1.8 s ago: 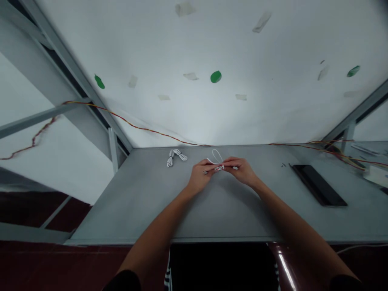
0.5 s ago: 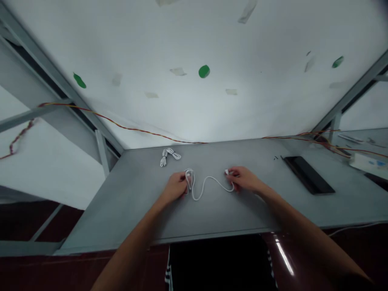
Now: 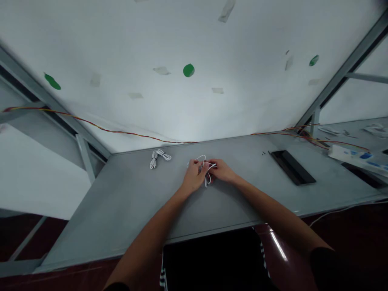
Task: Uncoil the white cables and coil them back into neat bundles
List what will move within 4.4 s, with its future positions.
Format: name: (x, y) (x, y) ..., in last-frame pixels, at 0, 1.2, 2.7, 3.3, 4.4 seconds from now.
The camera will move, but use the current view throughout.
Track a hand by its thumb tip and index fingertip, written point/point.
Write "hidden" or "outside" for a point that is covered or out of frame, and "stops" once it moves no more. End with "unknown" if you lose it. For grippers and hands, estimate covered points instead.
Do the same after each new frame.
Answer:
long white cable: (206, 171) (210, 175) (201, 171) (198, 173) (201, 162)
black twist tie: (264, 154) hidden (246, 153) (247, 153) hidden
left hand: (207, 163)/(208, 164) (211, 181)/(209, 165) (197, 159)/(197, 164) (190, 160)/(192, 158) (188, 153)/(188, 158)

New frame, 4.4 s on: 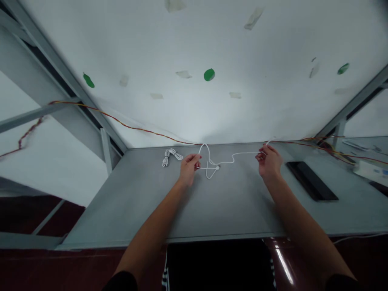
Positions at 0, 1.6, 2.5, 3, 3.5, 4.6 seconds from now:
long white cable: (213, 164) (238, 148) (239, 146) (229, 152) (232, 161) (216, 175)
left hand: (202, 154)/(201, 159) (212, 163)/(211, 167) (197, 152)/(192, 164) (176, 147)/(181, 154) unknown
right hand: (261, 143)/(265, 147) (264, 137)/(263, 148) (289, 140)/(283, 147) (248, 148)/(250, 155) (250, 153)/(257, 158) (223, 169)/(226, 175)

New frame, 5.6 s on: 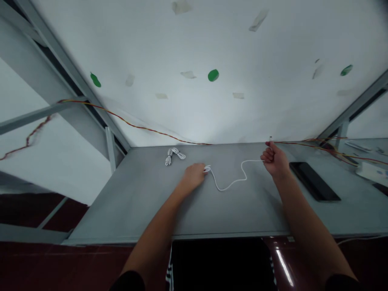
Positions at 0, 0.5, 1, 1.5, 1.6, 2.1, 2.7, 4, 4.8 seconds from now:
long white cable: (227, 186) (216, 172) (219, 175) (197, 157) (209, 161) (210, 164) (216, 174) (221, 175) (219, 172)
left hand: (212, 171)/(205, 173) (201, 149)/(204, 158) (220, 178)/(213, 180) (206, 153)/(201, 156) (219, 166)/(213, 159) (223, 164)/(222, 167) (227, 180)/(225, 182) (222, 177)/(224, 179) (220, 175)/(225, 174)
right hand: (268, 139)/(267, 145) (263, 140)/(261, 145) (270, 137)/(271, 144) (230, 160)/(232, 162) (224, 165)/(225, 168) (221, 167)/(220, 172) (215, 181)/(209, 162) (271, 174)/(275, 174) (277, 175)/(276, 169)

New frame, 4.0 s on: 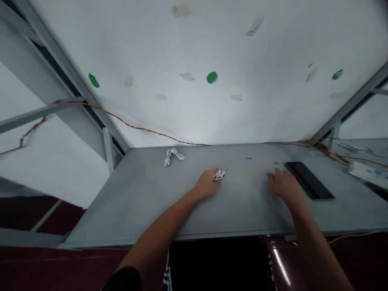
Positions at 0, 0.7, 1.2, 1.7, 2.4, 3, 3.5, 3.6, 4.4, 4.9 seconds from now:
long white cable: (219, 175) (218, 172) (215, 168) (216, 182) (222, 175) (223, 174) (222, 164) stops
black twist tie: (249, 158) (249, 158) (248, 157) (216, 166) (224, 160) (225, 163) (224, 157) hidden hidden hidden
left hand: (221, 177)/(223, 179) (219, 175)/(223, 174) (225, 175)/(224, 164) (210, 161)/(222, 184) (226, 168)/(224, 177) (231, 172)/(224, 179) (223, 167)/(219, 173) (221, 166)/(219, 171) (221, 165)/(217, 163) (223, 166)/(218, 164)
right hand: (268, 174)/(272, 173) (274, 174)/(273, 169) (250, 157)/(251, 160) (217, 169)/(216, 170) (225, 161)/(224, 162) (226, 164)/(225, 165) (225, 158)/(227, 158) (222, 161)/(224, 160) (219, 166)/(219, 164) (219, 166)/(219, 163)

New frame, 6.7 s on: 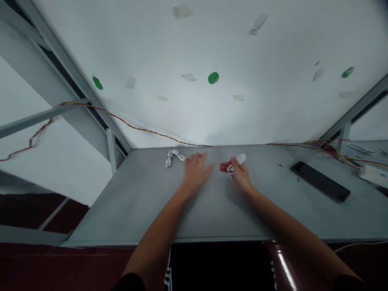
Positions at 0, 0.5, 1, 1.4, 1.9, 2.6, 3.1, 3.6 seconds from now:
long white cable: (237, 162) (237, 163) (234, 163) (234, 163) (233, 164) (218, 168) (192, 155) (195, 157)
bunch of coiled white cables: (174, 156) (189, 156) (181, 155) (180, 156) (182, 157) (177, 160) stops
black smartphone: (321, 181) (321, 181) (321, 181) (321, 181) (321, 181) (321, 181) (313, 176) (315, 177)
left hand: (211, 165)/(207, 154) (188, 166)/(192, 160) (176, 159)/(178, 152) (177, 158)/(177, 155) (177, 161)/(180, 162) (224, 169)/(223, 172) (194, 157)/(195, 162) (197, 159)/(196, 162)
right hand: (231, 157)/(226, 165) (231, 156)/(229, 164) (227, 158)/(226, 165) (226, 158)/(225, 166) (225, 159)/(225, 166) (213, 178)/(219, 155) (296, 171)/(312, 160) (314, 181)/(321, 173)

